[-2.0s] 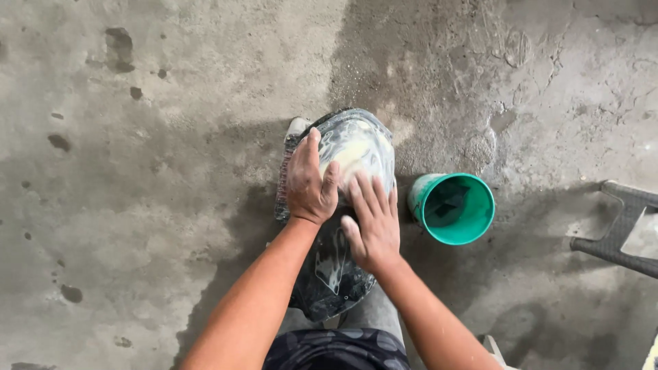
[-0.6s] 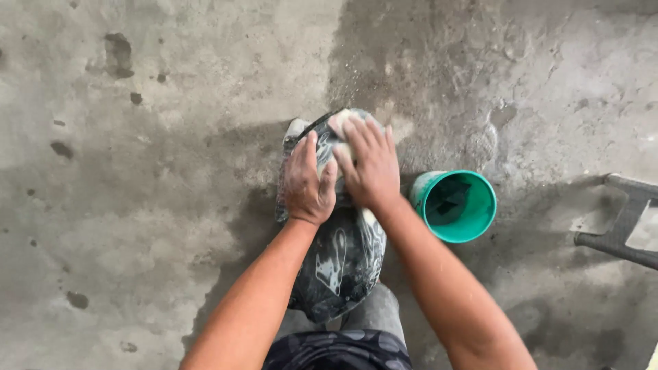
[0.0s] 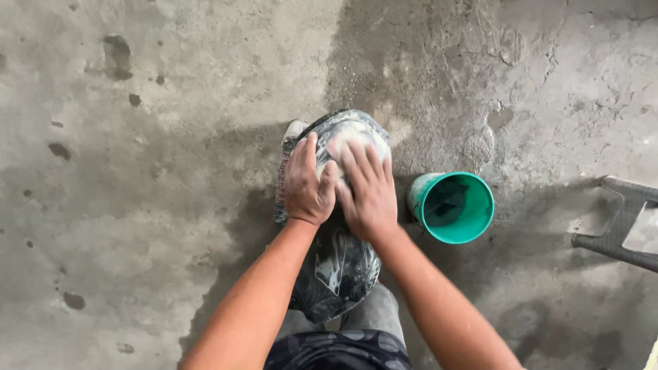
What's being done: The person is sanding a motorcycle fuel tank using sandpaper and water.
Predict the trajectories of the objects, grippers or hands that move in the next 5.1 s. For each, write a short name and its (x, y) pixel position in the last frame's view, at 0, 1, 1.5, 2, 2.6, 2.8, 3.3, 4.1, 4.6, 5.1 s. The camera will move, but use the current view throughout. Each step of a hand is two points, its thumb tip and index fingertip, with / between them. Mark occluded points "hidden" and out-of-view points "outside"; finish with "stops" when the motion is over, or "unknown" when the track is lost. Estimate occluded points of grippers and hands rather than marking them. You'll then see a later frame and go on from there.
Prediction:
folded piece of sandpaper: (347, 148) (362, 140) (347, 141) (342, 139) (392, 186) (386, 189) (389, 194) (388, 192) (305, 119) (309, 103)
left hand: (333, 160)/(311, 132) (335, 164)/(314, 134) (336, 161)/(313, 132) (334, 164)/(314, 134) (388, 178)/(383, 146) (364, 193)/(365, 155) (354, 168)/(344, 135) (343, 172)/(331, 129) (286, 165)/(298, 137) (305, 109)/(311, 104)
right hand: (337, 185)/(345, 151) (346, 173)/(359, 138) (337, 178)/(347, 144) (335, 171)/(344, 136) (343, 218)/(391, 188) (338, 221)/(391, 186) (350, 209)/(395, 185) (351, 208)/(399, 188) (297, 144)/(305, 137) (359, 162)/(390, 167)

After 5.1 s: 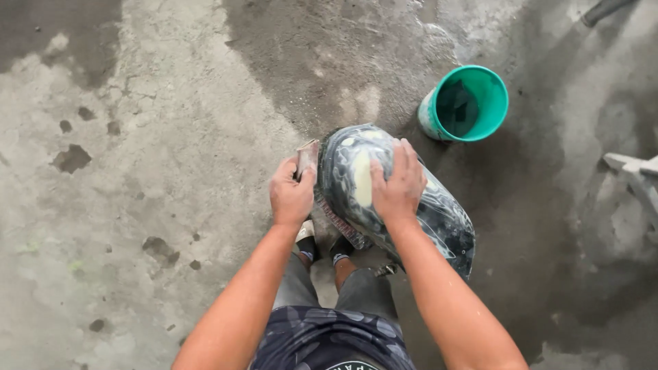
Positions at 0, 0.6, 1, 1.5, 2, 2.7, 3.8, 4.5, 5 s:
folded piece of sandpaper: (307, 161) (352, 147) (349, 143) (350, 140) (346, 144) (361, 134) (338, 161) (313, 153) (317, 148)
left hand: (309, 167)/(309, 161) (350, 169)/(351, 141) (358, 163)/(350, 132) (357, 163)/(356, 129) (345, 165)/(348, 136) (363, 154)/(366, 126) (335, 184)/(342, 154) (301, 148)/(312, 134) (310, 152)/(318, 133)
right hand: (377, 162)/(399, 143) (384, 169)/(394, 155) (378, 166)/(394, 152) (363, 167)/(386, 148) (364, 165)/(385, 149) (363, 167)/(383, 150) (363, 171)/(381, 156) (367, 170)/(384, 154) (360, 171)/(373, 175)

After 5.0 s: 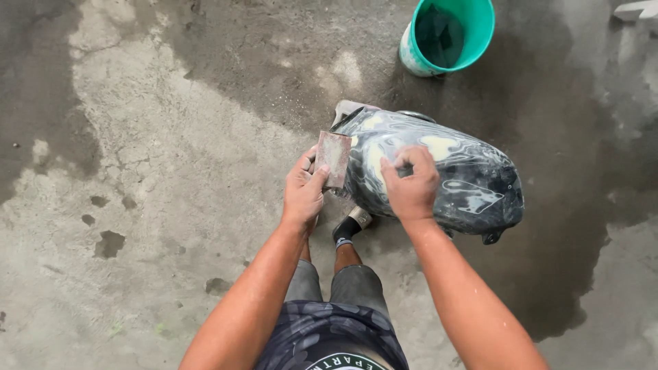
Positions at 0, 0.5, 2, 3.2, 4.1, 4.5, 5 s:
folded piece of sandpaper: (332, 159) (338, 154) (340, 156) (359, 147) (356, 144) (354, 146) (362, 132)
left hand: (327, 167)/(326, 144) (328, 163)/(335, 144) (329, 166)/(332, 152) (359, 171)/(361, 146) (362, 160)/(356, 138) (359, 158)/(355, 138) (364, 148)/(361, 128)
right hand: (383, 164)/(398, 162) (356, 167)/(371, 168) (359, 179)/(373, 180) (366, 181)/(387, 133) stops

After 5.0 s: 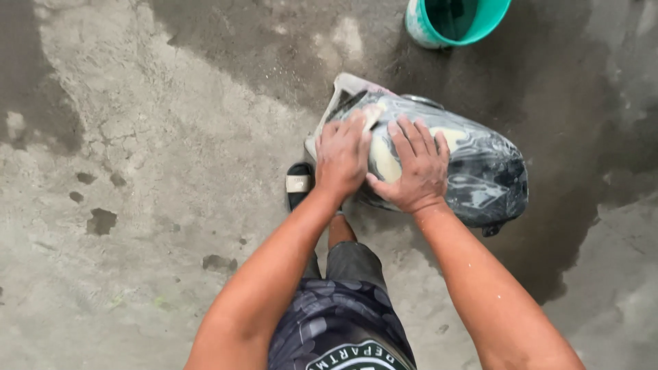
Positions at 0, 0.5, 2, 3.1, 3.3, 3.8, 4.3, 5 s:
folded piece of sandpaper: (365, 120) (353, 143) (358, 127) (364, 134) (357, 118) (365, 136) (360, 125) (360, 121)
left hand: (367, 138)/(364, 116) (359, 160)/(356, 136) (361, 143)/(356, 123) (365, 150)/(361, 131) (360, 142)/(362, 120) (367, 151)/(365, 131) (364, 146)/(365, 122) (366, 141)/(367, 118)

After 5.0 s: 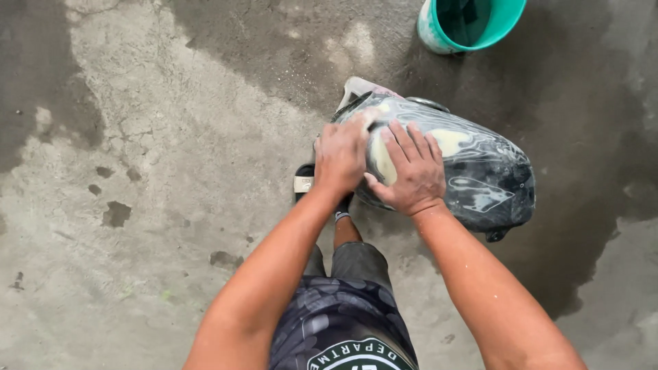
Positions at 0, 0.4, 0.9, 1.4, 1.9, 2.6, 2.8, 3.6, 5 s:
folded piece of sandpaper: (363, 121) (361, 117) (367, 132) (366, 141) (357, 114) (366, 129) (358, 137) (298, 154) (359, 127)
left hand: (368, 141)/(369, 118) (370, 139)/(366, 122) (369, 151)/(366, 128) (366, 165)/(363, 141) (360, 139)/(366, 118) (371, 144)/(370, 122) (362, 161)/(361, 140) (288, 155)/(296, 145) (366, 148)/(358, 123)
right hand: (367, 174)/(384, 129) (371, 178)/(389, 135) (371, 177)/(388, 134) (368, 175)/(388, 132) (368, 175)/(386, 132) (370, 169)/(390, 125) (371, 182)/(391, 139) (349, 149)/(366, 113) (382, 165)/(412, 125)

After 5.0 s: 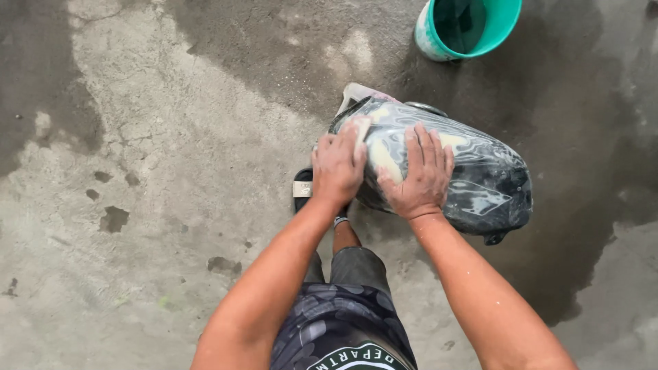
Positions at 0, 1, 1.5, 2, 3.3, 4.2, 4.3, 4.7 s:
folded piece of sandpaper: (357, 132) (356, 135) (363, 133) (364, 137) (366, 148) (358, 128) (366, 147) (367, 147)
left hand: (364, 153)/(356, 128) (352, 162)/(356, 133) (356, 162)/(360, 132) (352, 161)/(361, 133) (360, 169)/(364, 135) (355, 159)/(364, 127) (359, 170)/(364, 138) (360, 171)/(365, 136)

